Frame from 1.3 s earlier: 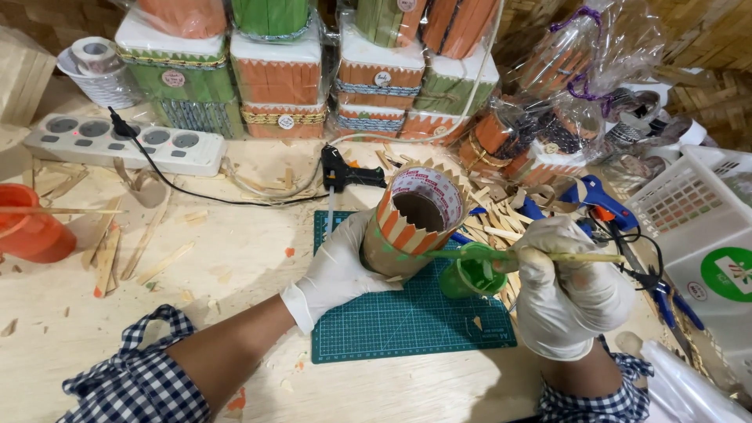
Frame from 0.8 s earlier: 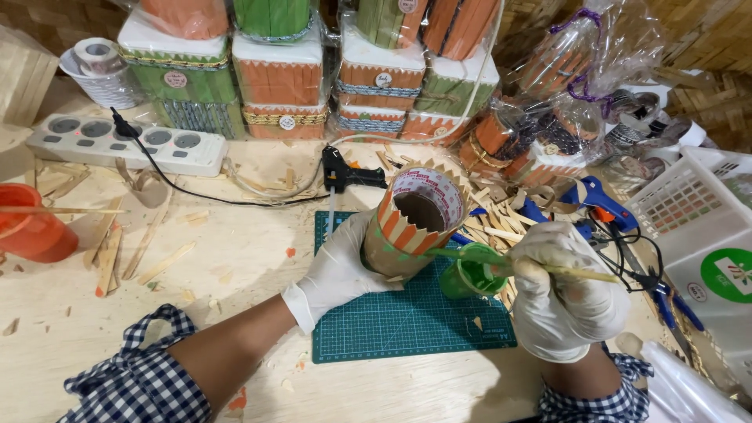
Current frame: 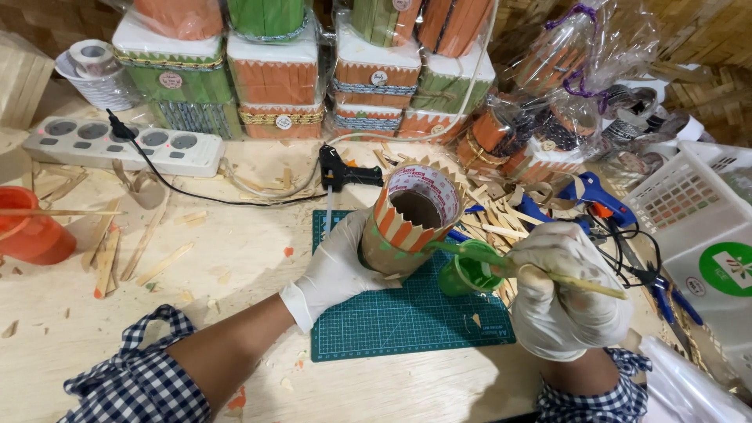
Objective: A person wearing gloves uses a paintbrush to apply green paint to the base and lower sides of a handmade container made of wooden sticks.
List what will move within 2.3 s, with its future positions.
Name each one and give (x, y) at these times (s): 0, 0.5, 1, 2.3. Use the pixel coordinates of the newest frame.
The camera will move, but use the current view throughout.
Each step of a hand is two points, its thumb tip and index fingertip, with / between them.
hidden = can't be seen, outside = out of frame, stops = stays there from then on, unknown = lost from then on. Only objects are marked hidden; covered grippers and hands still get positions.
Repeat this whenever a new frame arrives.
wooden paintbrush with green tip: (529, 269) (536, 275) (541, 281) (548, 281)
right hand: (525, 269)/(517, 267) (567, 273)/(545, 263) (538, 287)/(525, 273) (554, 292)/(537, 269)

